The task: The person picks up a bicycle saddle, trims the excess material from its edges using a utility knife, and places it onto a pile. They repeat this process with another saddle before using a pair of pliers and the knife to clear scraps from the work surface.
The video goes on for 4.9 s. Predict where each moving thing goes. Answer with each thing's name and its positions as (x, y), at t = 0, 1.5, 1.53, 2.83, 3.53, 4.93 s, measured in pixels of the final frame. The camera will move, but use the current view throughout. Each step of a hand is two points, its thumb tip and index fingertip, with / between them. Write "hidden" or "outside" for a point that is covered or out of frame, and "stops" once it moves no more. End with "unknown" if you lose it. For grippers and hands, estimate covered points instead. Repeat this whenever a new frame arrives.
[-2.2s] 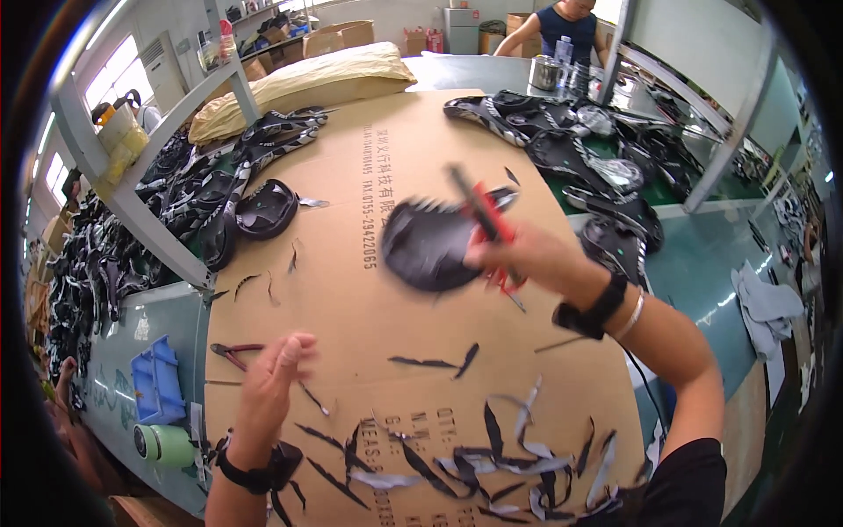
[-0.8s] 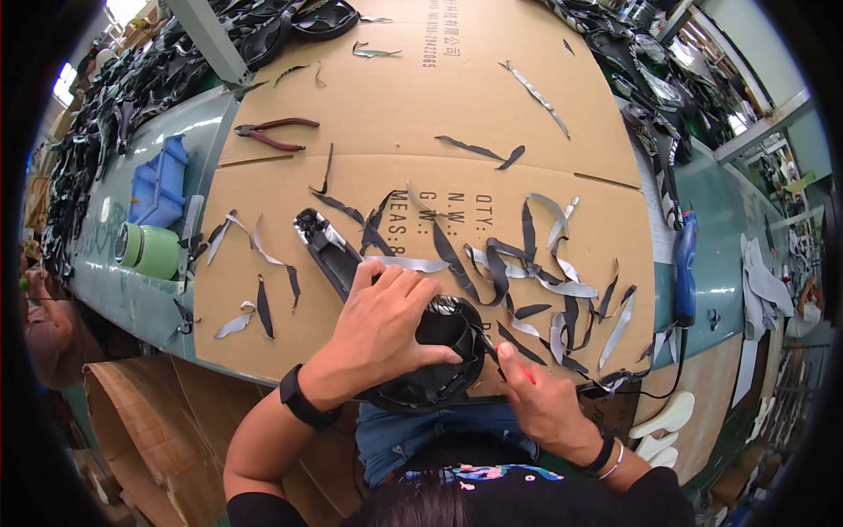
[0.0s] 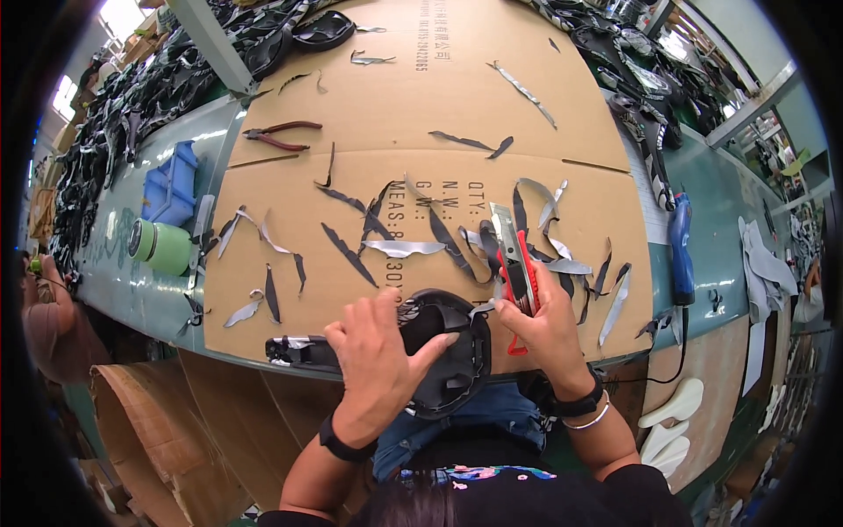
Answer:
red utility knife: (515, 270) (483, 334) (483, 342) (502, 290) (582, 282) (474, 333)
black patterned bicycle saddle: (415, 353) (390, 331) (391, 333) (434, 365) (422, 288) (417, 318)
left hand: (438, 337)/(398, 302) (387, 315)/(387, 289) (390, 318)/(388, 291) (421, 382)/(395, 370) (364, 329)/(365, 323) (395, 250)/(396, 263)
right hand: (497, 304)/(506, 270) (498, 363)/(482, 316) (493, 370)/(482, 321) (498, 321)/(510, 267) (574, 302)/(585, 268) (485, 344)/(475, 312)

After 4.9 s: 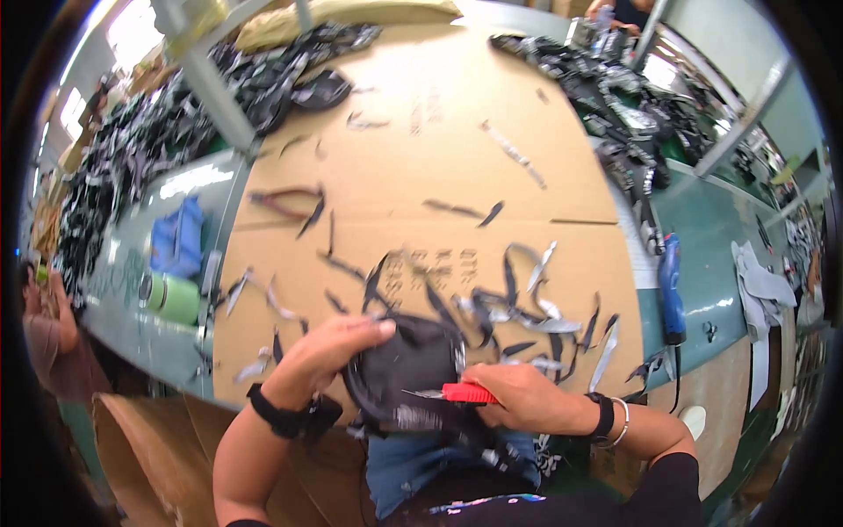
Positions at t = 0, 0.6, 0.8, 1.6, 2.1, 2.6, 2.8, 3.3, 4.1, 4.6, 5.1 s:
red utility knife: (464, 393) (633, 192) (651, 172) (512, 381) (505, 391) (493, 437) (517, 403) (452, 378) (506, 373) (509, 421) (479, 396)
black patterned bicycle saddle: (640, 191) (624, 178) (634, 167) (393, 389) (397, 393) (400, 413) (388, 425) (383, 426) (436, 407) (428, 404) (399, 393)
left hand: (389, 319)/(391, 329) (347, 84)/(351, 89) (443, 145)/(434, 119) (371, 358)/(366, 351) (448, 417)/(433, 361) (449, 423)/(418, 378) (451, 431)/(416, 395) (446, 424)/(416, 391) (459, 367)/(451, 369) (355, 344)/(358, 346) (394, 386)/(379, 363)
right hand: (475, 402)/(464, 374) (628, 214)/(639, 199) (629, 184)/(626, 183) (506, 400)/(506, 366) (518, 407)/(479, 384) (499, 462)/(496, 417) (488, 435)/(507, 384) (458, 401)/(454, 365) (522, 390)/(509, 349) (512, 448)/(520, 400) (489, 424)/(477, 384)

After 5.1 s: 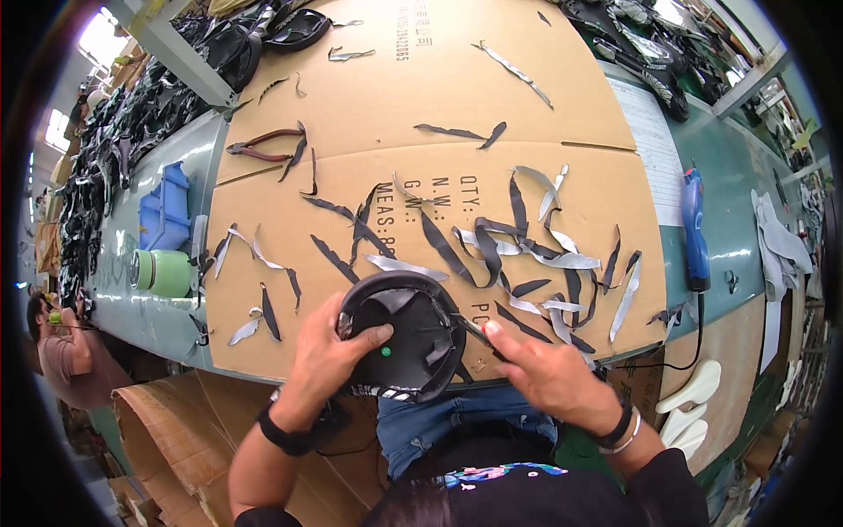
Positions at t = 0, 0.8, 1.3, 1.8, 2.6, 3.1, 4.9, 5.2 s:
red utility knife: (490, 340) (524, 415) (477, 292) (658, 154) (683, 88) (506, 359) (548, 352) (475, 296)
black patterned bicycle saddle: (398, 340) (426, 408) (427, 382) (420, 121) hidden hidden hidden hidden
black patterned bicycle saddle: (660, 84) (660, 84) (660, 84) (660, 84) (636, 56) (447, 283) (396, 341) (388, 354)
left hand: (393, 331)/(377, 306) (418, 418)/(391, 414) (429, 404)/(407, 388) (412, 138)/(419, 154) (344, 42)/(342, 65) (403, 266)/(406, 254) (461, 351)/(434, 298) (461, 357)/(429, 316)
right hand: (501, 373)/(487, 326) (504, 435)/(522, 390) (496, 327)/(490, 282) (646, 169)/(649, 147) (674, 74)/(671, 78) (496, 394)/(478, 348) (526, 377)/(549, 321) (471, 320)/(478, 265)

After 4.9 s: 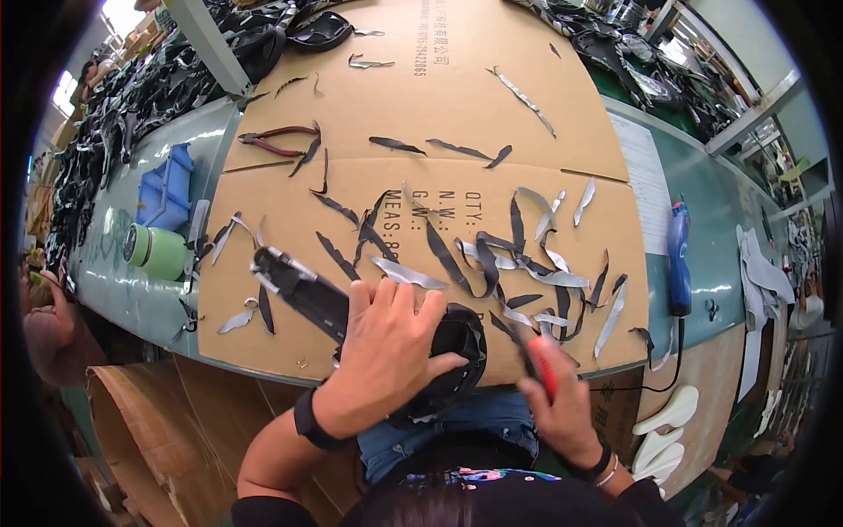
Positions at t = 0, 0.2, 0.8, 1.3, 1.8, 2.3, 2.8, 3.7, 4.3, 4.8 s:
red utility knife: (537, 365) (475, 306) (527, 328) (507, 373) (487, 339) (475, 401) (504, 363) (547, 187) (656, 114) (627, 104)
black patterned bicycle saddle: (395, 345) (388, 357) (429, 362) (436, 360) (395, 331) (394, 372) (414, 394) (384, 126) (379, 35) (379, 35)
left hand: (455, 359)/(435, 307) (455, 365)/(429, 322) (461, 333)/(462, 324) (447, 326)/(449, 313) (387, 333)/(384, 306) (388, 374)/(370, 351) (415, 420)/(383, 408) (359, 159)/(363, 184) (315, 42)/(296, 35) (469, 72)/(465, 75)
right hand: (515, 388)/(541, 335) (469, 329)/(482, 277) (522, 349)/(531, 291) (505, 405)/(517, 353) (498, 368)/(487, 322) (474, 427)/(481, 375) (475, 388)/(518, 335) (555, 212)/(556, 180) (644, 104)/(651, 103) (618, 96)/(615, 92)

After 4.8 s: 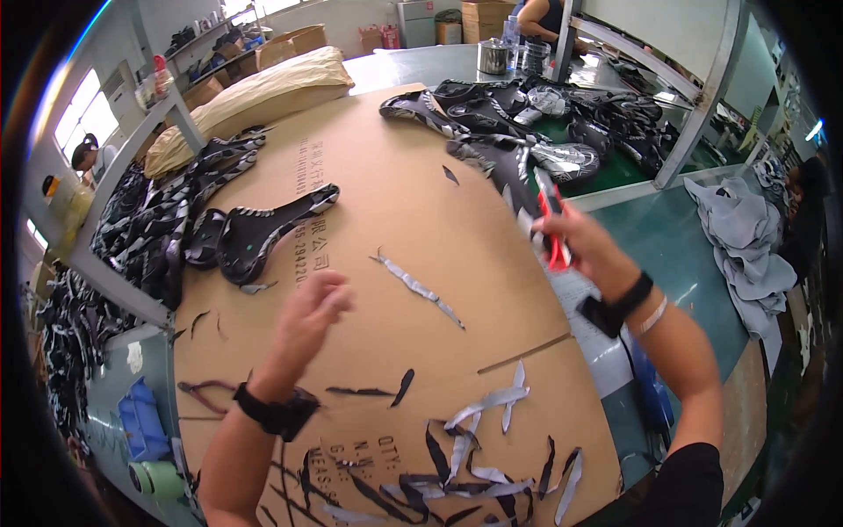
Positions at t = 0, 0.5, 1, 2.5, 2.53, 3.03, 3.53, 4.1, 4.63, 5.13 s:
red utility knife: (552, 221) (517, 511) outside outside outside outside outside outside outside outside
black patterned bicycle saddle: (507, 171) outside outside outside outside outside outside outside outside outside
left hand: (346, 289)/(348, 283) (356, 511)/(358, 478) outside/(385, 519) outside outside outside outside outside/(332, 515) outside outside
right hand: (537, 222)/(536, 207) outside/(497, 493) outside outside/(433, 516) outside/(443, 516) outside/(479, 521) outside outside outside outside

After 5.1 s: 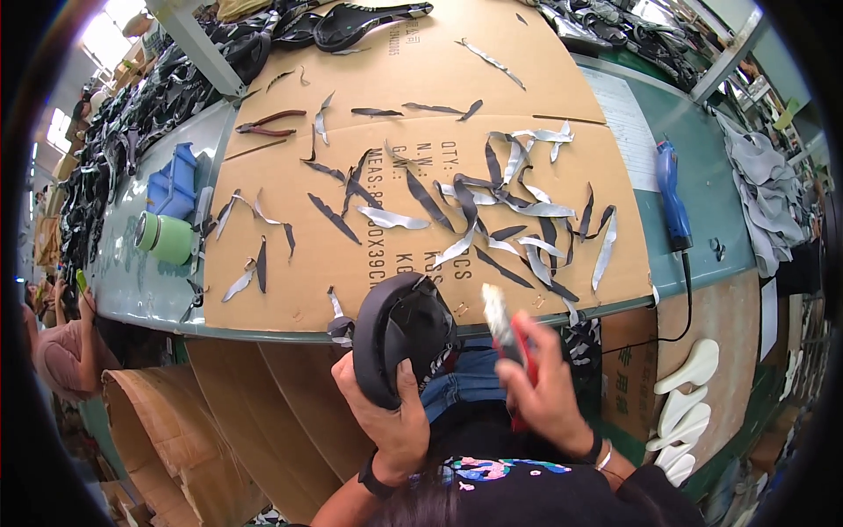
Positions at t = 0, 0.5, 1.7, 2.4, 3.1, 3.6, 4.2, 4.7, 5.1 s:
red utility knife: (510, 349) (496, 201) (359, 181) (490, 84) (524, 237) (498, 244) (509, 283) (586, 277) (562, 291)
black patterned bicycle saddle: (402, 340) (419, 304) (417, 279) (476, 268) (441, 264) (441, 262) (440, 261) (454, 262) (443, 275)
left hand: (406, 364)/(366, 349) (400, 336)/(365, 315) (417, 334)/(401, 280) (450, 329)/(469, 266) (452, 323)/(438, 271) (456, 320)/(440, 271) (461, 314)/(442, 267) (457, 267)/(440, 243) (451, 246)/(443, 249)
right hand: (485, 376)/(506, 317) (521, 219)/(531, 166) (394, 181)/(380, 164) (469, 103)/(469, 84) (524, 263)/(519, 204) (514, 272)/(487, 209) (522, 317)/(508, 250) (565, 315)/(585, 252) (536, 333)/(560, 276)

